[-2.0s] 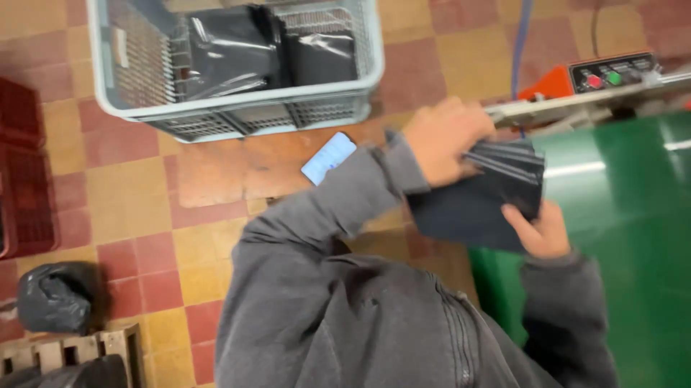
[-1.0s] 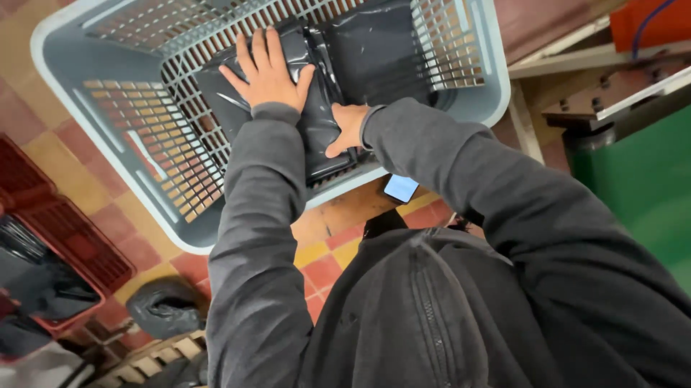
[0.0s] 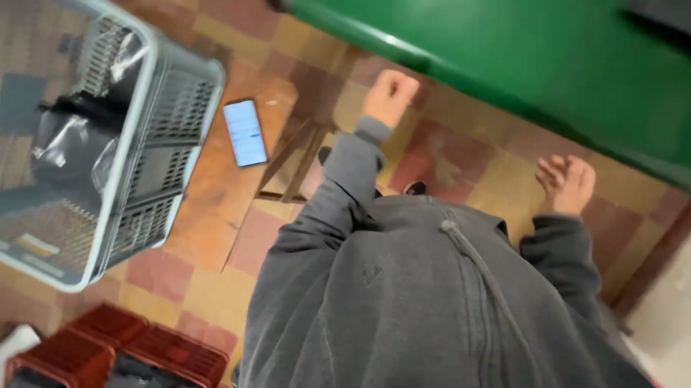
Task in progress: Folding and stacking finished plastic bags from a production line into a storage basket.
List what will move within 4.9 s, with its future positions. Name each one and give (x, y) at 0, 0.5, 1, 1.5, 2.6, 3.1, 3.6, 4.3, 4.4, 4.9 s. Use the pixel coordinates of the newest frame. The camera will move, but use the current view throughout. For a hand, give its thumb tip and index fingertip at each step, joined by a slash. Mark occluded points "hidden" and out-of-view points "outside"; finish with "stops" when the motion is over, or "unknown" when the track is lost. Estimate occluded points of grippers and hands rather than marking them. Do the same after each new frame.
black plastic bag stack: hidden outside (478, 7) outside outside outside outside outside outside (525, 40)
black plastic bag stack: hidden (666, 85) outside stops
left hand: (407, 84)/(403, 91) (347, 82)/(359, 88) (368, 117)/(369, 111) outside (375, 33)/(367, 23) (352, 55)/(345, 51) outside (394, 63)/(398, 36) (399, 77)/(398, 64) outside/(443, 12)
right hand: (570, 161)/(565, 158) (612, 165)/(613, 169) (556, 169)/(585, 82) outside outside outside outside (506, 91)/(513, 37) (449, 96)/(461, 40) (538, 102)/(532, 96)

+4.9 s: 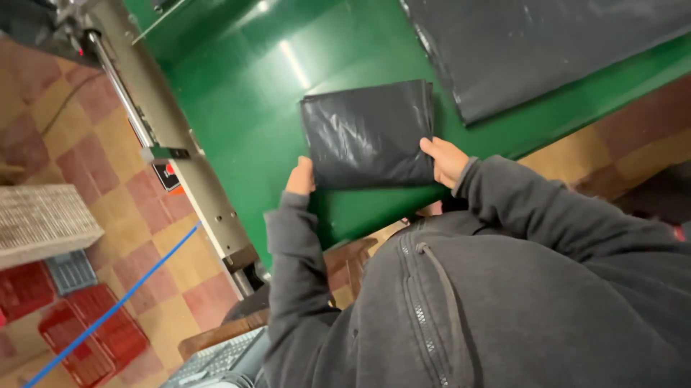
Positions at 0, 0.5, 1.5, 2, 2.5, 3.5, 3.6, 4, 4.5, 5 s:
black plastic bag stack: (369, 135) (315, 158) (324, 156) stops
black plastic bag stack: (534, 43) (487, 29) outside outside outside (451, 12) (455, 4) outside (457, 2) outside
left hand: (314, 158)/(321, 160) (378, 134)/(364, 130) (373, 63)/(368, 74) (363, 26)/(358, 19) outside/(435, 4) (354, 48)/(352, 41) (367, 40)/(364, 47) (383, 30)/(367, 26) (398, 18)/(376, 17) (449, 104)/(438, 74)
right hand: (417, 144)/(412, 143) (639, 7)/outside outside unknown

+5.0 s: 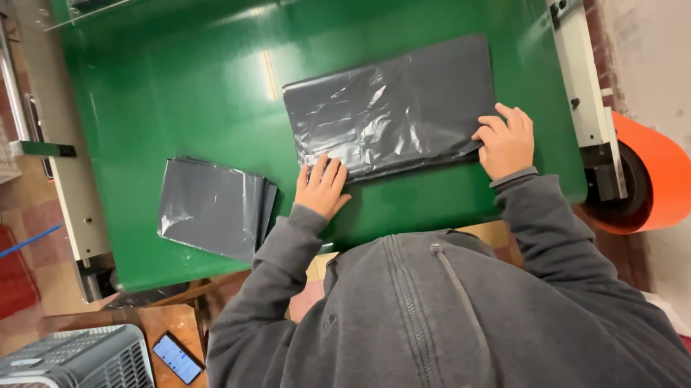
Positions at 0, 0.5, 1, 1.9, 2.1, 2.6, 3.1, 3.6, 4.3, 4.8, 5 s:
black plastic bag stack: (214, 208) (214, 208) (214, 208) (266, 208) (265, 215) (235, 302) outside hidden hidden hidden hidden
black plastic bag stack: (391, 110) (437, 151) (446, 141) (245, 219) (244, 229) (206, 327) outside outside hidden hidden hidden
black plastic bag stack: hidden hidden hidden hidden hidden hidden hidden hidden (244, 167) (246, 237) (222, 233)
black plastic bag stack: hidden hidden hidden hidden hidden hidden hidden hidden (444, 104) (456, 80) (456, 80)
left hand: (349, 196)/(344, 167) (408, 148)/(411, 154) (393, 117)/(374, 120) (217, 199)/(203, 205) (227, 204)/(210, 200) (194, 306)/(185, 301) outside (201, 378)/(200, 379) (242, 286)/(257, 276) (206, 376)/(197, 367) (146, 320)/(151, 316)
right hand: (484, 138)/(478, 142) (438, 211)/(427, 204) (475, 161)/(471, 162) (299, 212)/(305, 195) (302, 221)/(311, 191) (270, 253)/(265, 235) outside/(69, 387) (160, 369)/(168, 371) (435, 236)/(443, 234) (352, 314)/(326, 255) (330, 273)/(326, 261)

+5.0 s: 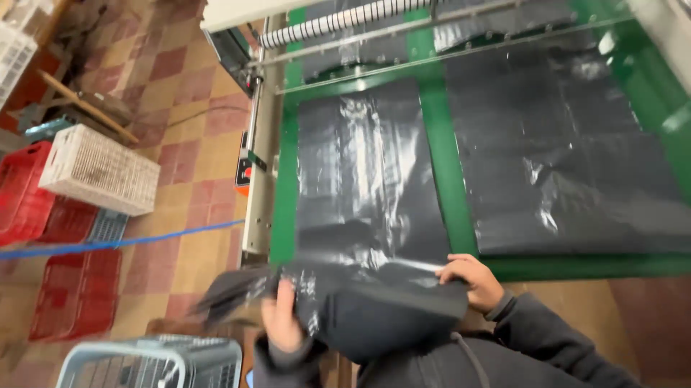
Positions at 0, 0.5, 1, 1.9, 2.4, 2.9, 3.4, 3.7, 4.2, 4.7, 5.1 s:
black plastic bag stack: (362, 221) (393, 161) (400, 150) (409, 189) (400, 185) (419, 217) (411, 220) (376, 227) stops
black plastic bag stack: (561, 151) (561, 151) (561, 151) (561, 151) (561, 151) (561, 151) (561, 151) (561, 151) (523, 184) (516, 144) (511, 145)
left hand: (288, 278)/(293, 275) (335, 218)/(316, 221) (377, 194)/(362, 185) (317, 154)/(352, 158) (338, 205)/(325, 189) (398, 269)/(391, 264) (372, 210)/(361, 213) (372, 205)/(361, 180) (476, 166)/(473, 144) (458, 172)/(454, 171) (463, 185)/(454, 191)
right hand: (446, 290)/(444, 277) (457, 171)/(472, 170) (464, 150)/(479, 137) (443, 140)/(439, 124) (471, 208)/(465, 203) (407, 269)/(393, 252) (462, 238)/(457, 237) (597, 190)/(605, 170) (618, 165)/(619, 153) (589, 36)/(596, 26) (566, 33)/(572, 27)

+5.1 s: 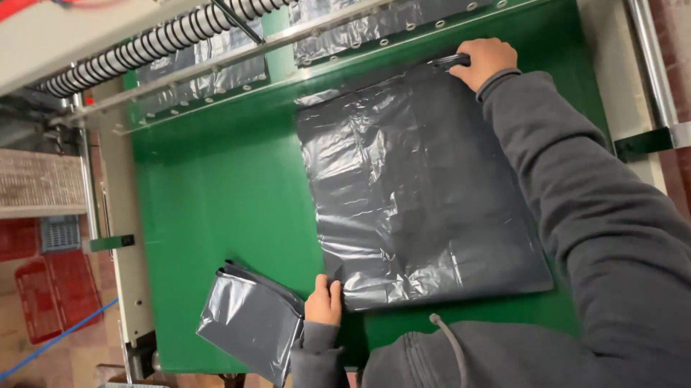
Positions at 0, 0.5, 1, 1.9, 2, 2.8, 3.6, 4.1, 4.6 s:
black plastic bag stack: (250, 321) (250, 321) (250, 321) (250, 321) (250, 321) (250, 321) (342, 346) outside outside
black plastic bag stack: (416, 189) (425, 211) (386, 304) (447, 327) (441, 318) outside outside outside outside
left hand: (336, 282)/(330, 286) (393, 265)/(374, 246) (277, 216)/(323, 208) (410, 296)/(415, 300) (383, 257)/(399, 283) outside (286, 331)/(267, 316) outside outside
right hand: (450, 64)/(458, 52) (450, 105)/(456, 70) (499, 263)/(484, 265) (470, 353)/(471, 347) (489, 326)/(487, 324) (432, 329)/(426, 313) (359, 360)/(362, 339) outside/(320, 381) outside

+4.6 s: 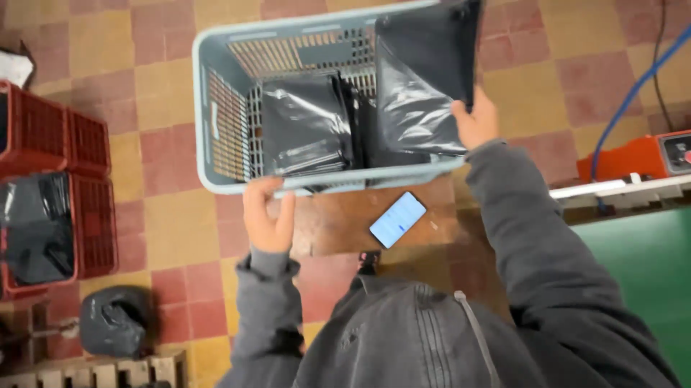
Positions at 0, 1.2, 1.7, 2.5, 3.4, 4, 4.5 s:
black plastic bag stack: (425, 81) (352, 78) hidden hidden hidden hidden hidden
left hand: (292, 192)/(282, 181) (438, 199)/(436, 197) (606, 298)/(609, 291) (624, 345)/(675, 338) (658, 384)/(653, 375) outside outside
right hand: (453, 101)/(459, 91) (483, 199)/(489, 178) (639, 359)/(688, 358) (636, 365)/outside outside outside outside

